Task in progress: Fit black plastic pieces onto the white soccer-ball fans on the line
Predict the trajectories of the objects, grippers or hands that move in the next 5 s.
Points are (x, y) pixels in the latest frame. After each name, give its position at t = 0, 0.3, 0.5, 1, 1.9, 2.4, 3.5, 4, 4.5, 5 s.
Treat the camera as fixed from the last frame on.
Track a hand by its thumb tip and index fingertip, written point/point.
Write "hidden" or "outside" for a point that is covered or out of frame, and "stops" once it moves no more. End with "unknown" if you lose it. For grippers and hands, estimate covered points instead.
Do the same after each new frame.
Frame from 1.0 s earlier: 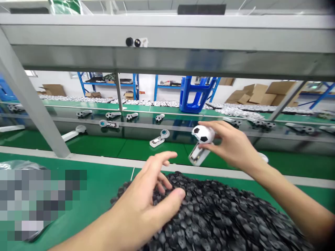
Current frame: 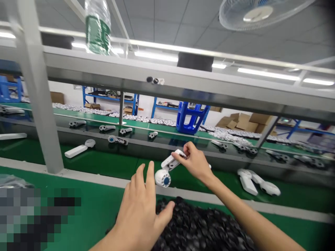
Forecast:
white soccer-ball fan: (256, 182) (285, 191) stops
white soccer-ball fan: (169, 168) (182, 185) (184, 186) (189, 185) (187, 193) (185, 190) (201, 201) (200, 226) (189, 206) (191, 188)
left hand: (167, 198)/(152, 165) (182, 204)/(168, 183) (168, 173)/(179, 190) (192, 209)/(184, 191) (187, 204)/(182, 196) (183, 199)/(175, 188) (199, 214)/(192, 190) (213, 232)/(197, 206) (212, 231)/(201, 218) (202, 213)/(188, 202)
right hand: (172, 153)/(177, 152) (196, 175)/(194, 171) outside/(186, 240) (182, 234)/(182, 236) outside/(207, 240) (213, 224)/(202, 218) (194, 215)/(191, 198) (198, 221)/(182, 201) (196, 221)/(181, 196) outside

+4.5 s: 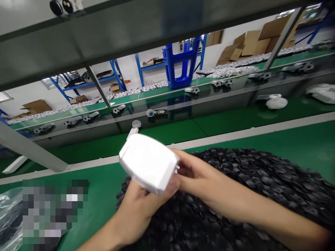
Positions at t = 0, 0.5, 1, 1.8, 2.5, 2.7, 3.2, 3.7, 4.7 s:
white soccer-ball fan: (150, 165) (150, 146) (144, 148) (140, 150) (145, 152) (146, 154) (148, 151) (133, 149) (140, 156)
black pentagon plastic piece: hidden (156, 157) (147, 152) (148, 159) (153, 161) (154, 163) (155, 163) hidden hidden
black pentagon plastic piece: hidden hidden (177, 151) (169, 166) (162, 179) hidden hidden hidden hidden
left hand: (180, 180)/(178, 167) (173, 164)/(166, 156) (156, 156)/(160, 160) (156, 170)/(155, 151) (167, 174)/(163, 152) (167, 176)/(164, 152) (172, 173)/(162, 153) (122, 147)/(135, 132) (150, 168)/(145, 140)
right hand: (159, 177)/(152, 156) (191, 198)/(188, 203) (179, 151)/(176, 150) (177, 188)/(159, 192) (159, 171)/(156, 146) (155, 177)/(150, 151) (158, 175)/(154, 150) (184, 213)/(181, 222) (179, 192)/(162, 193)

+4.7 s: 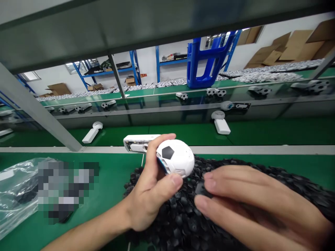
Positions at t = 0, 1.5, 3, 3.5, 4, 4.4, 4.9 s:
white soccer-ball fan: (165, 153) (173, 173) (159, 158) (176, 178) (183, 184) (180, 178) (183, 178)
black pentagon plastic piece: hidden hidden hidden (220, 188) (213, 188) (208, 187) (202, 187)
left hand: (179, 169)/(171, 137) (219, 223)/(191, 158) (168, 150)/(158, 137) (186, 174)/(176, 145) (195, 191)/(184, 152) (191, 181)/(177, 151) (198, 181)/(183, 153)
right hand: (211, 203)/(197, 201) (179, 204)/(187, 151) (190, 194)/(185, 199) (254, 246)/(223, 208) unknown

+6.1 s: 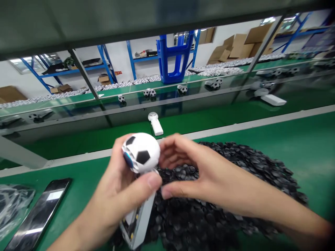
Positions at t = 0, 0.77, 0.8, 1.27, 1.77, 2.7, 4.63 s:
white soccer-ball fan: (140, 174) (141, 172) (141, 171) (138, 171) (147, 172) (157, 181) (162, 123)
black pentagon plastic piece: (143, 157) (132, 147) (132, 147) (129, 139) (144, 149) (161, 157) hidden
left hand: (160, 161)/(144, 140) (152, 153)/(134, 128) (151, 151)/(133, 127) (143, 142)/(130, 128) (151, 166)/(144, 130) (163, 169)/(166, 144) (178, 193)/(178, 170)
right hand: (164, 192)/(157, 160) (169, 197)/(172, 197) (171, 194)/(172, 196) (171, 160)/(160, 161) (181, 195)/(160, 184) (148, 194)/(144, 154) (154, 119)/(157, 116)

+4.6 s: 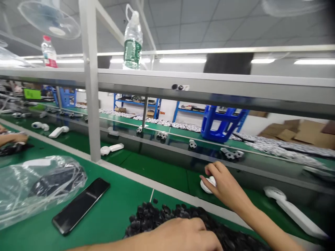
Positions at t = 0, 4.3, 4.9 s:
white soccer-ball fan: hidden (234, 240) (196, 189)
right hand: (200, 175)/(204, 174) (208, 177)/(237, 203) outside

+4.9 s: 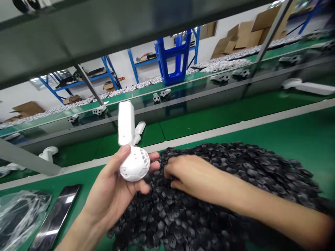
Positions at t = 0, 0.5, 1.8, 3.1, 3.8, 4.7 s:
white soccer-ball fan: (131, 146) (127, 137) (138, 145) (139, 140) (150, 148) (122, 139)
black pentagon plastic piece: hidden hidden hidden (145, 167) hidden (124, 148)
left hand: (132, 146)/(142, 145) (130, 148)/(136, 140) (138, 165)/(147, 155) (141, 166)/(145, 151) (153, 177)/(150, 157) (139, 152)/(136, 142)
right hand: (172, 178)/(168, 178) (171, 190)/(163, 194) (148, 162)/(148, 158) (137, 170)/(151, 167) (131, 182)/(134, 171) (181, 194)/(170, 194)

